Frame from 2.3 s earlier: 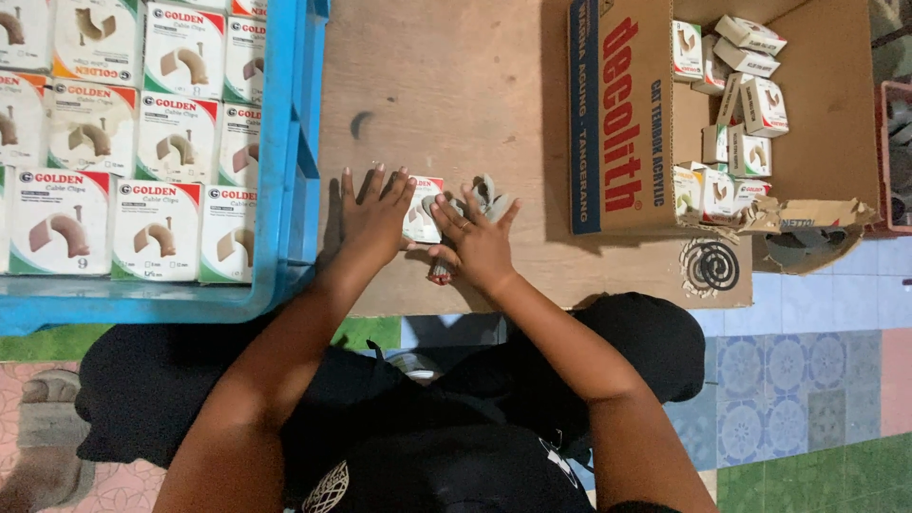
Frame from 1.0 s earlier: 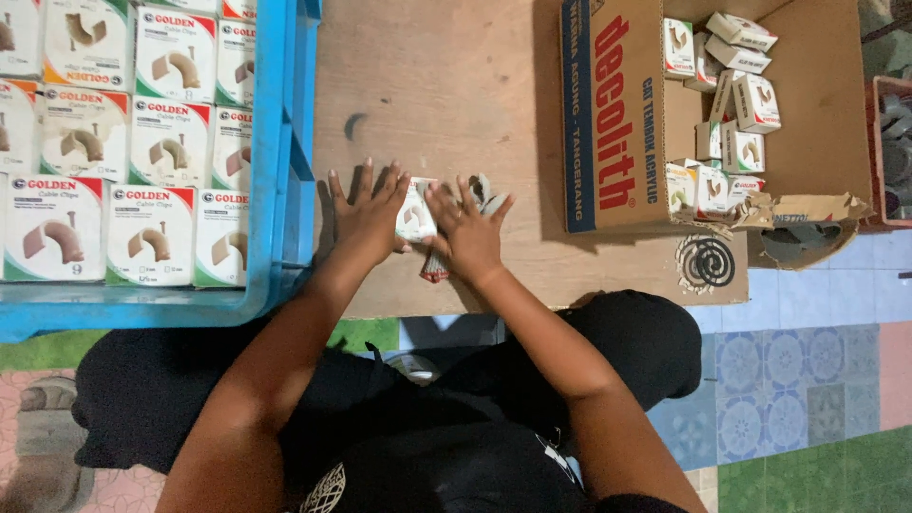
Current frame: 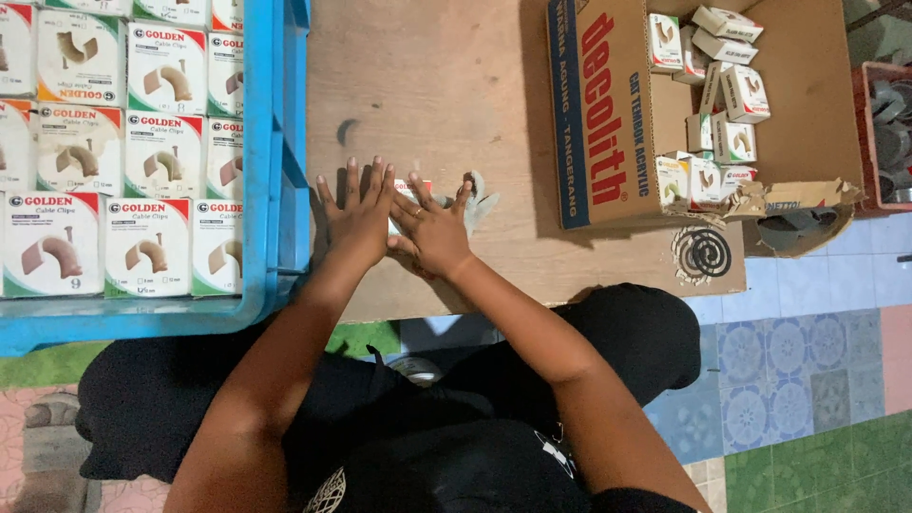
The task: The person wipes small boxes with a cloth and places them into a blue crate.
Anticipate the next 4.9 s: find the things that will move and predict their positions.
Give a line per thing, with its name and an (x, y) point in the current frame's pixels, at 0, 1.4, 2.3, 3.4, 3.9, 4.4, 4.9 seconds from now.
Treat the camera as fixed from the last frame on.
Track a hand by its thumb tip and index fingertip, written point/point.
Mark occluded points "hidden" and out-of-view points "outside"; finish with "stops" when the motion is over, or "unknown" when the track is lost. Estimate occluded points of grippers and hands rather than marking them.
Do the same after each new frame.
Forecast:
small white cable clip box: (408, 208) (409, 189) (395, 206) stops
left hand: (393, 241)/(386, 167) (396, 188)/(399, 167) (396, 242)/(397, 206) (391, 248)/(388, 195) (388, 245)/(381, 184) (383, 239)/(374, 172) (387, 239)/(376, 168)
right hand: (382, 243)/(384, 202) (413, 228)/(407, 177) (414, 237)/(416, 233) (395, 280)/(401, 228) (379, 263)/(398, 195) (387, 278)/(378, 227) (385, 266)/(378, 217)

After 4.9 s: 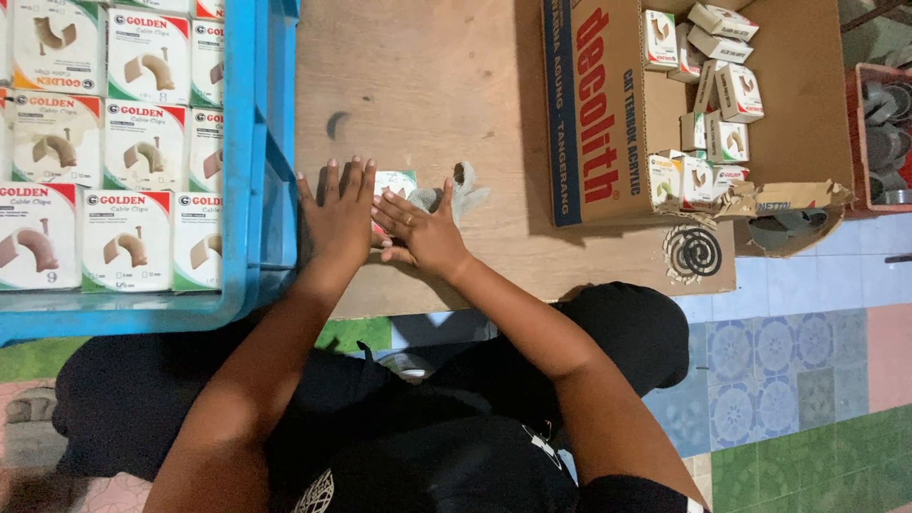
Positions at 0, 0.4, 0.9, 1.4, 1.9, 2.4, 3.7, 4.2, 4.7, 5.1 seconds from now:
left hand: (381, 234)/(371, 161) (386, 239)/(375, 162) (388, 243)/(377, 171) (387, 240)/(376, 162) (389, 240)/(376, 161) (386, 242)/(382, 172) (386, 235)/(375, 159) (390, 239)/(372, 160) (393, 252)/(383, 171) (395, 254)/(382, 172)
right hand: (378, 261)/(371, 211) (380, 258)/(373, 208) (379, 284)/(390, 209) (392, 270)/(372, 225) (384, 246)/(379, 197) (391, 222)/(401, 171) (382, 241)/(382, 188) (378, 227)/(379, 176) (395, 249)/(386, 217) (392, 239)/(387, 205)

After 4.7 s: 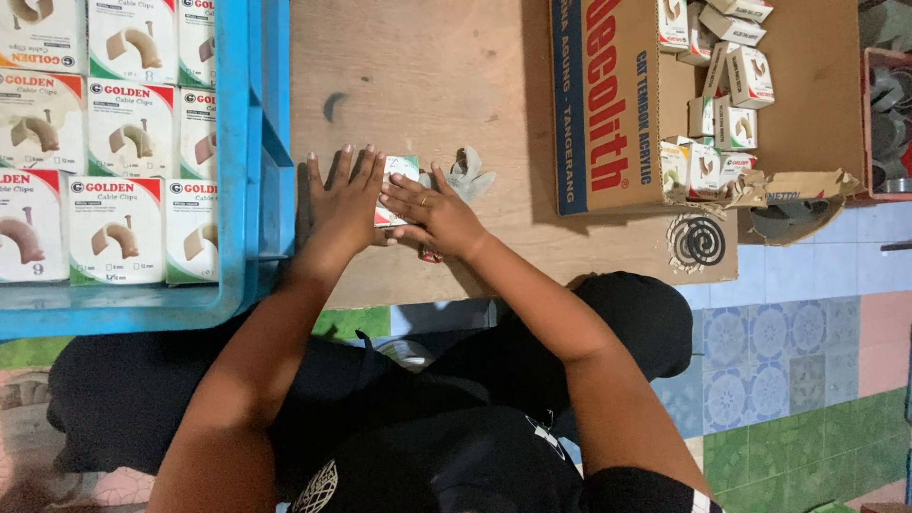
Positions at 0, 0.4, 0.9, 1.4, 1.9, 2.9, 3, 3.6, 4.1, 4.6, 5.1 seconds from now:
right hand: (393, 236)/(383, 203) (389, 225)/(383, 190) (376, 221)/(377, 175) (374, 243)/(369, 190) (389, 263)/(388, 204) (400, 267)/(391, 208) (407, 270)/(396, 220) (384, 239)/(384, 184) (372, 237)/(372, 170) (391, 256)/(393, 187) (395, 266)/(396, 196)

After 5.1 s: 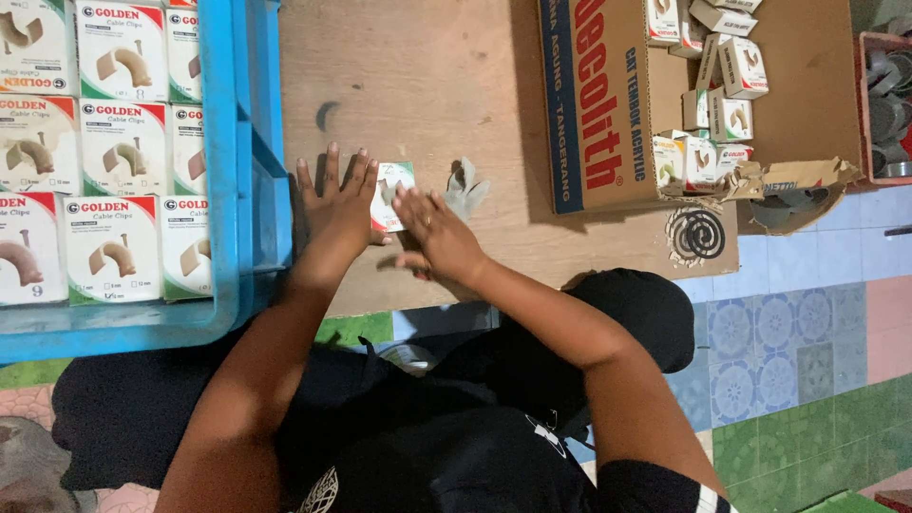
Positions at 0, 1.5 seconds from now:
right hand: (393, 269)/(392, 199) (369, 237)/(374, 174)

